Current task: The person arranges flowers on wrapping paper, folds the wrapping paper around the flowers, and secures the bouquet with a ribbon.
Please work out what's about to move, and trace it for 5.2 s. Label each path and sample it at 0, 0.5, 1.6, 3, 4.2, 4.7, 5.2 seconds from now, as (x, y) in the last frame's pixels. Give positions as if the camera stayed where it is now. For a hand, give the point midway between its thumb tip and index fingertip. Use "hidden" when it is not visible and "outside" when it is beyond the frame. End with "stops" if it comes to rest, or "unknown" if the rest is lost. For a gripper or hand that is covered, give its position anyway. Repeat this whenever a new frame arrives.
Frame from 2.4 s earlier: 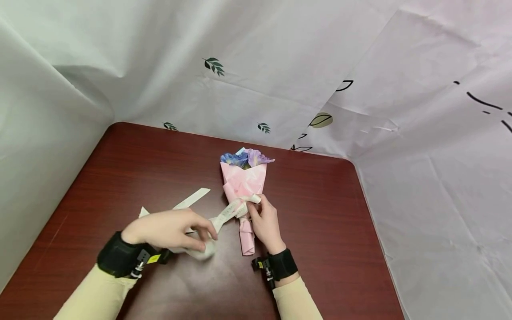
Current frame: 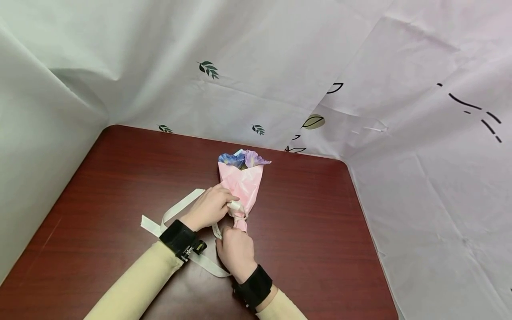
left hand: (234, 202) (232, 202) (228, 204) (234, 209) (235, 214) (236, 217) (238, 217)
right hand: (222, 242) (229, 234) (292, 206) (243, 211) (247, 216) stops

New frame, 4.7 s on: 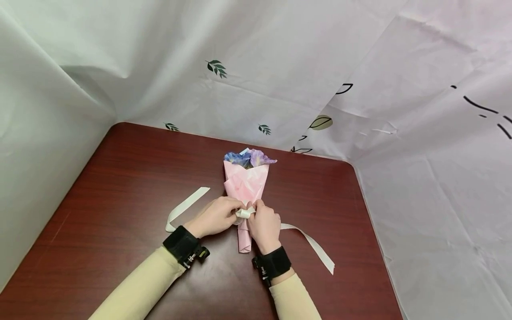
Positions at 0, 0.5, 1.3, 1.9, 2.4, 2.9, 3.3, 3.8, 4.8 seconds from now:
left hand: (241, 217) (243, 217) (246, 202) (245, 208) (243, 209) (241, 207) (233, 203) (224, 197) (214, 201)
right hand: (253, 210) (252, 213) (253, 214) (252, 215) (236, 252) (234, 240) (259, 207) (272, 204) (276, 203)

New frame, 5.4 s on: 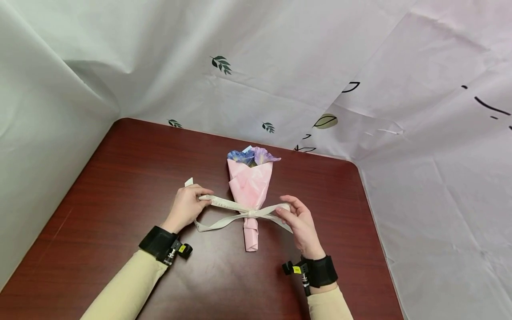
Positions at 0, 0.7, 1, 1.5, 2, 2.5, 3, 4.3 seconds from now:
left hand: (212, 198) (210, 199) (208, 202) (206, 202) (202, 205) stops
right hand: (281, 205) (303, 200) (300, 206) (306, 207) (295, 211) (295, 212) (304, 213) unknown

